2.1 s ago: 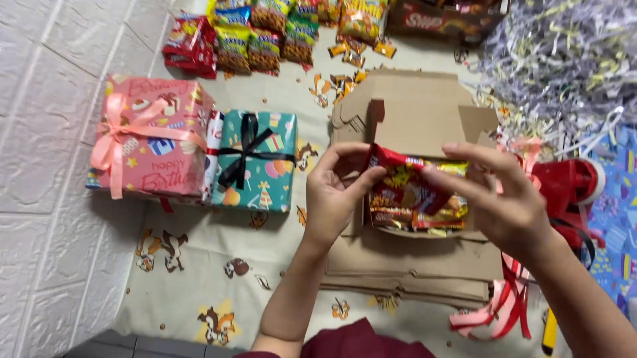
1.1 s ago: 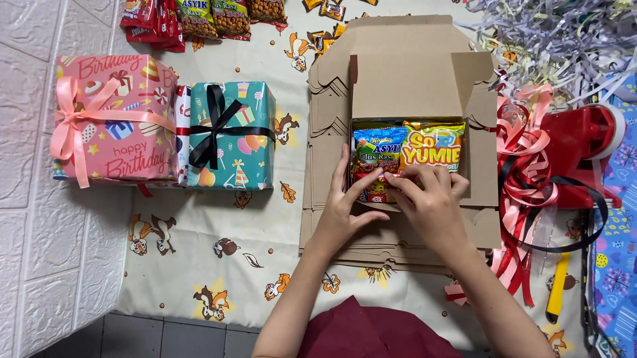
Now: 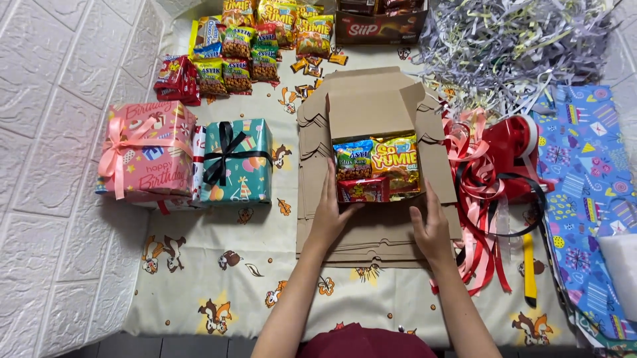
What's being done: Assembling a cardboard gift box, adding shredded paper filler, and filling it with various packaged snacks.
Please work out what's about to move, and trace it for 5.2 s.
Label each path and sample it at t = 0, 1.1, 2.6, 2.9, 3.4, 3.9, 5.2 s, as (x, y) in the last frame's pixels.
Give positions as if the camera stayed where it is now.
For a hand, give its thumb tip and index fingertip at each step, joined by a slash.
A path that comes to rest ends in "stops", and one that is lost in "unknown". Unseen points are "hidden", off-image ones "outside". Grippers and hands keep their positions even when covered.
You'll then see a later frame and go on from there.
handful of small wrapped candies: (310, 72) (295, 71) (394, 136) (392, 164) (364, 152) (370, 157) (358, 159)
left hand: (367, 204)/(332, 162) (232, 116)/(261, 117) (363, 133)/(386, 133) (371, 145)/(394, 146) (351, 131)/(367, 120) (354, 138)/(373, 127) (355, 140)/(374, 131)
right hand: (413, 209)/(425, 180) (298, 86)/(283, 59) (402, 145)/(382, 139) (408, 169)/(384, 157) (426, 154)/(430, 141) (414, 168)/(410, 159) (416, 201)/(413, 181)

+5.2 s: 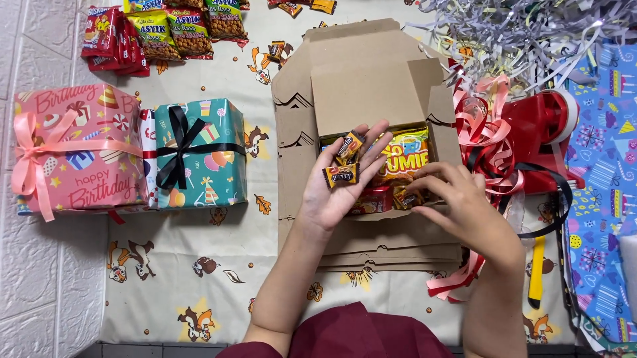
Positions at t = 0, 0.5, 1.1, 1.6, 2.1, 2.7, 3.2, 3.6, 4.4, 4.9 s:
patterned cardboard gift box: (374, 149) (374, 149) (374, 149) (374, 149) (374, 149) (374, 149) (362, 160) (360, 162) (361, 168) (367, 174)
handful of small wrapped candies: (344, 161) (374, 169) (360, 160) (398, 177) (401, 200) (398, 198) (398, 198) (398, 198) hidden hidden
left hand: (341, 138)/(365, 125) (361, 149)/(392, 138) (348, 144)/(377, 133) (386, 164)/(406, 147) (328, 145)/(348, 135) (319, 186)/(301, 151) (316, 179)/(306, 171) (303, 171)/(302, 176) (303, 167)/(305, 173) (306, 168)/(308, 173)
right hand: (415, 211)/(412, 187) (380, 193)/(380, 181) (414, 198)/(414, 192) (392, 182)/(401, 153) (405, 205)/(405, 195) (445, 116)/(447, 105) (303, 88)/(308, 91) (319, 133)/(317, 132) (303, 166)/(307, 175) (303, 201)/(299, 181)

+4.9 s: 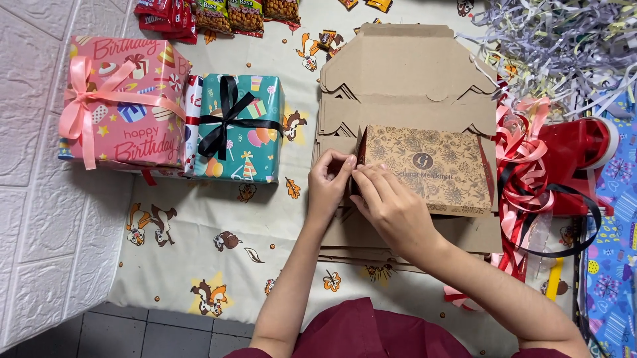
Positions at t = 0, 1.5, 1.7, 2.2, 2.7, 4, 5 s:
patterned cardboard gift box: (423, 171) (434, 165) (434, 166) (435, 164) (436, 161) (430, 162) (430, 164)
left hand: (353, 159)/(352, 164) (455, 197)/(470, 158) (456, 198)/(472, 158) (459, 199)/(472, 159) (448, 207)/(470, 168) (397, 200)/(406, 175) (389, 199)/(393, 168)
right hand: (354, 190)/(355, 169) (498, 183)/(503, 167) (500, 180)/(502, 169) (494, 184)/(502, 172) (520, 173)/(506, 164) (464, 201)/(459, 187) (463, 204)/(469, 207)

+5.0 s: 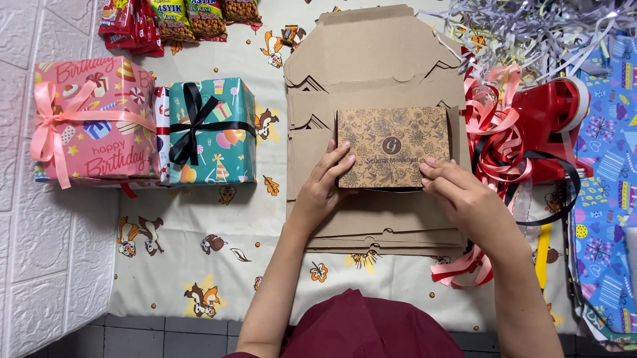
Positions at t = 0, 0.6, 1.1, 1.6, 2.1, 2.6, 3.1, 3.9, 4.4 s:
patterned cardboard gift box: (392, 149) (388, 143) (387, 129) (389, 116) (392, 115) stops
loose black ribbon: (532, 186) (532, 186) (532, 186) (532, 186) (532, 186) (515, 177) (501, 168) stops
left hand: (359, 189)/(356, 158) (356, 181)/(360, 162) (367, 173)/(362, 157) (377, 161)/(385, 139) (377, 157)/(386, 136) stops
right hand: (424, 186)/(429, 188) (408, 174)/(401, 171) (417, 161)/(405, 158) (410, 151)/(406, 144) (482, 156)/(482, 140) (550, 206)/(551, 184) (602, 165)/(604, 164) (598, 182)/(601, 193) (590, 195)/(589, 187)

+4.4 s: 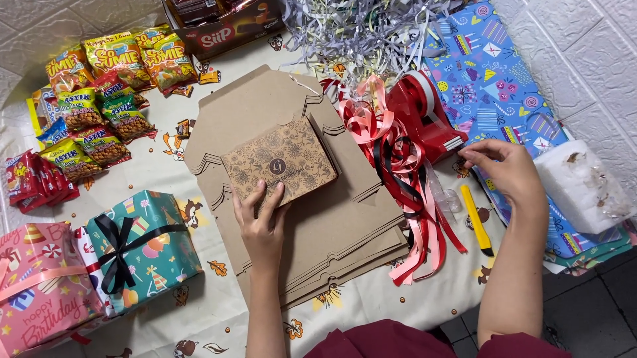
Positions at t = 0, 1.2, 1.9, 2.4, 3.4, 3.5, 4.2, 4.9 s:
patterned cardboard gift box: (280, 165) (271, 170) (269, 169) (269, 169) (268, 172) (272, 171) (269, 173) (270, 181)
white plastic-wrapped pack: (584, 187) (584, 187) (584, 187) (584, 187) (584, 187) (584, 187) (584, 187) (543, 188)
left hand: (287, 204)/(282, 186) (287, 205)/(277, 187) (287, 208)/(278, 186) (287, 207)/(277, 186) (258, 210)/(217, 192) (255, 209)/(223, 188) (246, 211)/(219, 189) (484, 237)/(497, 228)
right hand: (465, 159)/(463, 152) (290, 209)/(294, 207) (280, 199)/(284, 193) (290, 206)/(296, 175) (318, 196)/(342, 149) (316, 196)/(332, 155) (310, 202)/(321, 162) (550, 210)/(594, 187)

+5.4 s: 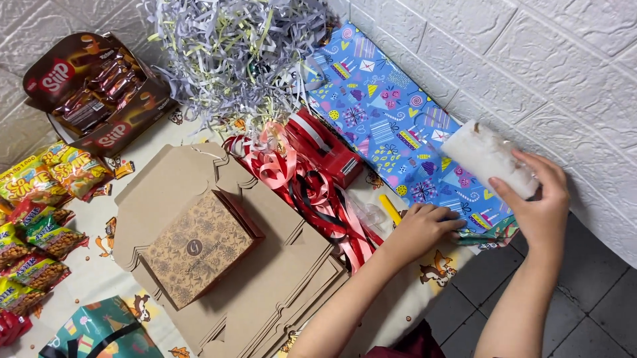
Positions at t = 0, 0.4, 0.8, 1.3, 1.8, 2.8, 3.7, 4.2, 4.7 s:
patterned cardboard gift box: (202, 247) (202, 247) (202, 247) (202, 247) (202, 247) (202, 247) (181, 249) (188, 248) (184, 251)
white plastic-wrapped pack: (490, 161) (524, 157) (627, 150) (532, 164) (471, 163) stops
blue birthday wrapping paper: (398, 129) (407, 136) (416, 138) (378, 106) (393, 132) (441, 132) (283, 269) outside outside
left hand: (456, 236)/(461, 221) (450, 231)/(458, 219) (445, 220)/(452, 208) (325, 144)/(334, 138) (371, 183)/(379, 174) (295, 228)/(306, 206) (162, 292)/(160, 275) (168, 284)/(156, 272) (164, 287)/(149, 274)
right hand: (493, 185)/(515, 155) (531, 181)/(563, 153) (635, 192)/outside (527, 195)/(598, 171) (514, 182)/(527, 161) (505, 98)/(504, 64) (350, 283)/(337, 232) (227, 272)/(207, 266) (190, 254)/(185, 254)

